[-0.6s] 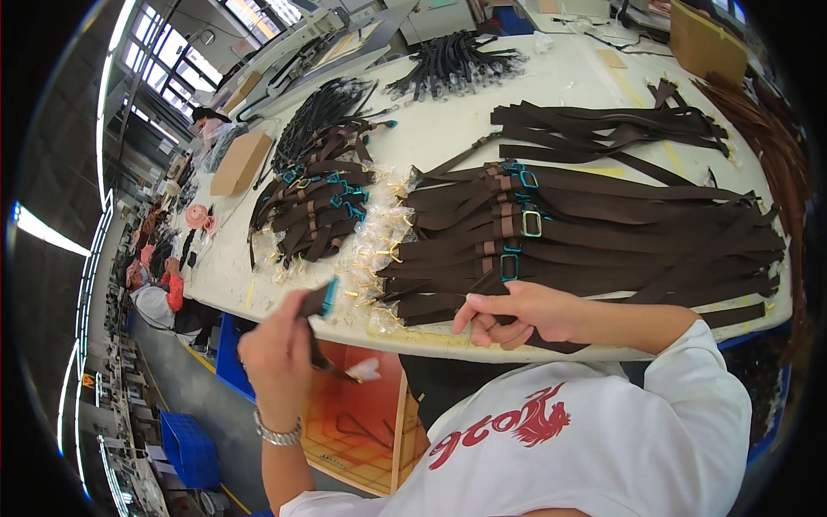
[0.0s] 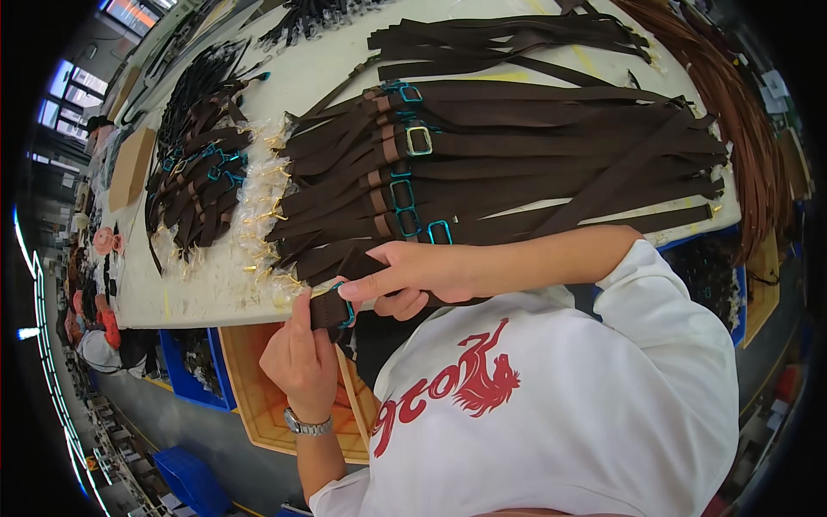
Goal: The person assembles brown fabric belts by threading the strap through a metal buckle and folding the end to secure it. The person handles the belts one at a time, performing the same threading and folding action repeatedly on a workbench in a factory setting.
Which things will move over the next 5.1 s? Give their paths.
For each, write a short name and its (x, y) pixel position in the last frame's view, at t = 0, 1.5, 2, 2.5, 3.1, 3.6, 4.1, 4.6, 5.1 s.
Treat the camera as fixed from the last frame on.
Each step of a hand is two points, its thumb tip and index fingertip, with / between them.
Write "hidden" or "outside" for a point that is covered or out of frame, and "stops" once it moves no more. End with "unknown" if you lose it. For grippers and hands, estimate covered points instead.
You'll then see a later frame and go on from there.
short brown strap with teal buckle: (332, 309) (356, 300) (377, 318) (406, 350) (397, 344) (396, 345) (405, 352) (420, 342) (413, 329)
long brown fabric strap: (569, 217) (556, 236) (554, 261) (548, 270) (562, 268) (546, 276) (541, 285) (535, 282) (534, 266)
left hand: (305, 324)/(304, 289) (370, 317)/(339, 280) (396, 339)/(367, 296) (417, 369)/(399, 323) (412, 366)/(390, 321) (414, 365)/(391, 320) (417, 375)/(400, 331) (429, 365)/(410, 324) (422, 350)/(398, 305)
right hand: (347, 295)/(359, 299) (387, 237)/(367, 279) (398, 303)/(409, 339) (417, 354)/(437, 375) (414, 335)/(432, 353) (416, 342)/(433, 361) (423, 354)/(439, 369) (430, 346)/(443, 358) (416, 319)/(409, 310)

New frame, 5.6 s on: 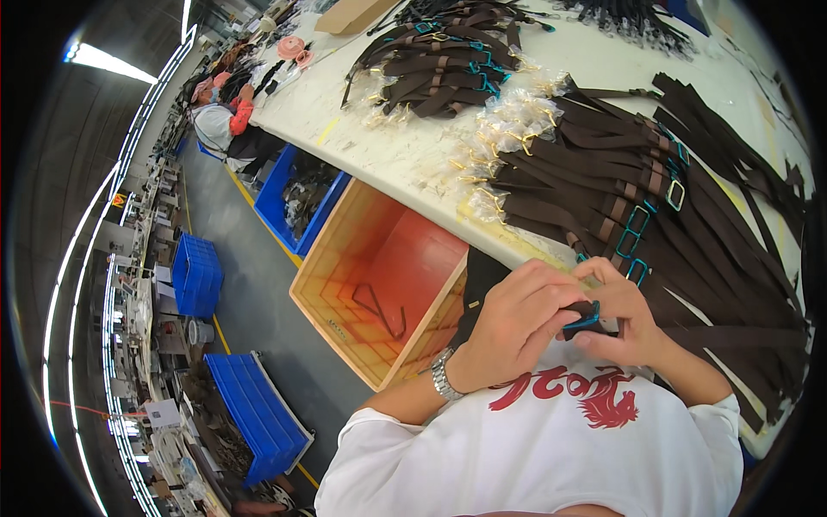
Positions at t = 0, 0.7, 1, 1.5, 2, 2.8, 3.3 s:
short brown strap with teal buckle: (580, 318) (532, 336) (517, 320) (521, 322) (529, 351) (540, 344) (540, 335)
long brown fabric strap: (691, 337) (612, 362) (675, 319) (656, 330) (653, 337) (668, 331) (671, 337)
left hand: (571, 310)/(580, 295) (524, 330)/(517, 326) (511, 318)/(508, 315) (509, 315)/(508, 325) (525, 356)/(518, 357) (535, 352)/(524, 360) (536, 337)/(534, 351)
right hand: (578, 339)/(567, 322) (552, 344)/(543, 342) (538, 331)/(531, 331) (543, 328)/(539, 336) (544, 352)/(543, 347) (550, 373)/(535, 326) (550, 362)/(541, 317)

